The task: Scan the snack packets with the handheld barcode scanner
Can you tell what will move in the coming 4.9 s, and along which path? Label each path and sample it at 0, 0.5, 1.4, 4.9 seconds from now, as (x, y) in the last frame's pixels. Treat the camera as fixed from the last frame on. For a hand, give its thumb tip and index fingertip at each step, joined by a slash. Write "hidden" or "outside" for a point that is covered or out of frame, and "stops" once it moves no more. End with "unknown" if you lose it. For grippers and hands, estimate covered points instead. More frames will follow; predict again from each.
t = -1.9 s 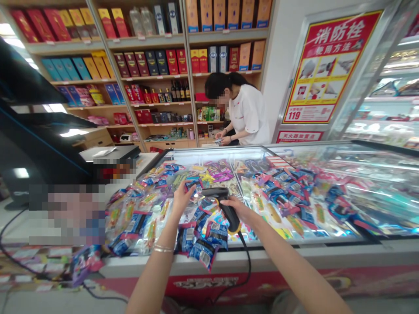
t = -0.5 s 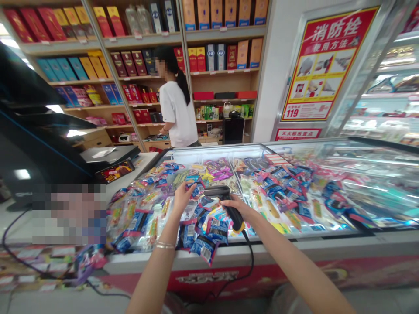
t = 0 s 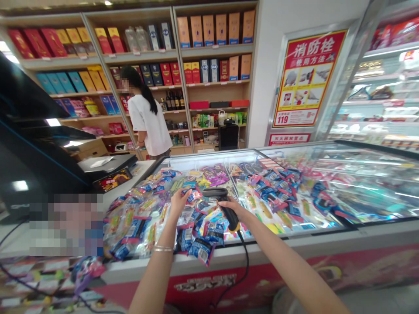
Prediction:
black and yellow barcode scanner: (225, 204) (223, 204) (225, 205) (319, 207)
right hand: (219, 203)/(219, 205) (218, 203)/(217, 204) (217, 204)/(217, 205) (316, 203)/(311, 203)

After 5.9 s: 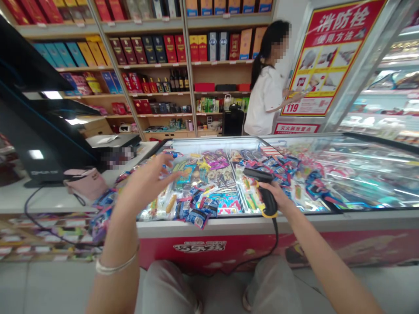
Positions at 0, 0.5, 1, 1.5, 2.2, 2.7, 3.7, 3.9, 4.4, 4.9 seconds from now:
black and yellow barcode scanner: (264, 188) (220, 176) (223, 176) (218, 177) (218, 179) (233, 171) (307, 189) (307, 190) (300, 183) (225, 173)
blue and pink snack packet: (198, 197) (196, 189) (194, 168) (196, 166) (194, 167) (189, 160) (254, 183) (255, 182) hidden hidden
right hand: (259, 183)/(257, 185) (214, 173)/(215, 176) (218, 170)/(216, 177) (215, 175)/(211, 176) (215, 178)/(210, 178) (230, 168)/(225, 168) (304, 184)/(298, 182) (303, 184)/(298, 183) (294, 181)/(289, 179) (221, 170)/(219, 172)

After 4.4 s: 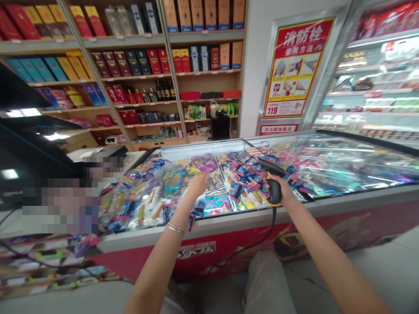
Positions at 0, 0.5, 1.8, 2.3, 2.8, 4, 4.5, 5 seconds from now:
black and yellow barcode scanner: (274, 178) (208, 175) (203, 182) (202, 182) (202, 182) (196, 181) stops
clear packet with yellow snack: hidden (191, 183) (177, 178) (178, 178) (179, 177) hidden (177, 178) (178, 177)
left hand: (210, 181)/(210, 174) (190, 191)/(191, 188) (180, 182)/(179, 184) (180, 181)/(178, 185) (181, 180)/(179, 175) unknown
right hand: (268, 176)/(265, 176) (204, 173)/(202, 175) (199, 177)/(198, 180) unknown

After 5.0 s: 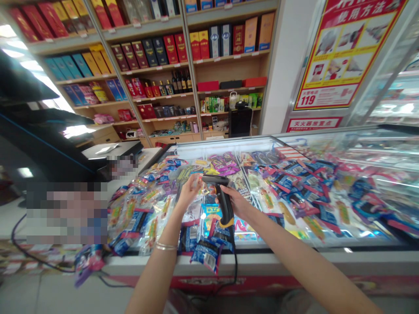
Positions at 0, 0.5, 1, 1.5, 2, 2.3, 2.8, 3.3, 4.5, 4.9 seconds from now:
black and yellow barcode scanner: (223, 194) (223, 195) (223, 196) (226, 190) (314, 181) (353, 195) (372, 207) (371, 205) (218, 195) (216, 200)
clear packet with yellow snack: (197, 184) (198, 186) (196, 187) (210, 184) (229, 180) (265, 187) (278, 204) (278, 204) hidden hidden
right hand: (220, 186)/(214, 189) (220, 186)/(213, 189) (220, 187)/(213, 191) (226, 181)/(216, 185) (319, 172)/(298, 174) (361, 189)/(341, 188) (381, 202)/(357, 198) (386, 198)/(352, 192) (214, 187)/(211, 193) (209, 193)/(207, 196)

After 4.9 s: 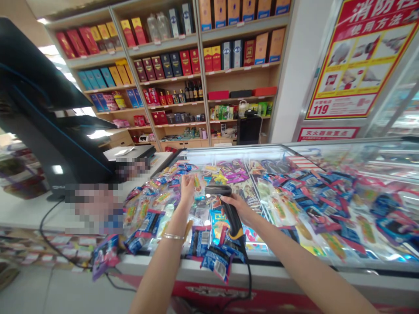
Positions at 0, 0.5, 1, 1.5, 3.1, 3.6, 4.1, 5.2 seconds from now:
black and yellow barcode scanner: (228, 206) (227, 209) (227, 210) (227, 209) (232, 191) (352, 209) (403, 234) (339, 217)
clear packet with yellow snack: (196, 182) (196, 183) (196, 182) (193, 182) (192, 178) (256, 184) (286, 207) hidden
left hand: (195, 175)/(191, 178) (194, 176)/(190, 178) (195, 174)/(192, 176) (197, 176)/(195, 175) (197, 176)/(191, 172) (261, 190)/(249, 173) (299, 211)/(288, 195) (215, 202)/(218, 195)
right hand: (221, 198)/(218, 201) (219, 200)/(216, 204) (219, 202)/(217, 205) (219, 203)/(217, 204) (229, 184)/(222, 189) (351, 196)/(330, 198) (400, 221)/(382, 221) (333, 207)/(319, 210)

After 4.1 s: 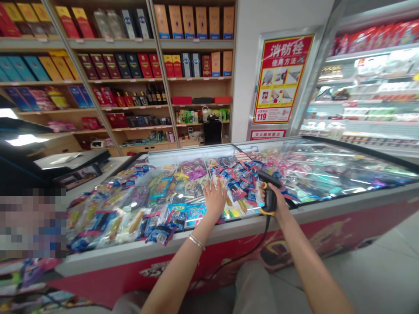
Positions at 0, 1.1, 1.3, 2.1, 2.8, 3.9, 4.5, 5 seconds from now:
black and yellow barcode scanner: (269, 190) (239, 186) (199, 191) (185, 196) (183, 193) stops
clear packet with yellow snack: (141, 222) (141, 222) (141, 222) (162, 179) (163, 187) (164, 187) (165, 183) (166, 183)
left hand: (225, 189)/(220, 180) (163, 193)/(167, 187) (144, 212)/(136, 212) (161, 169)/(163, 177) (166, 175)/(168, 185) (167, 175)/(169, 185) (168, 181)/(170, 177) (170, 183)/(172, 178)
right hand: (267, 183)/(263, 186) (237, 181)/(232, 185) (194, 185)/(190, 189) (180, 191)/(176, 195) (178, 187)/(178, 192) stops

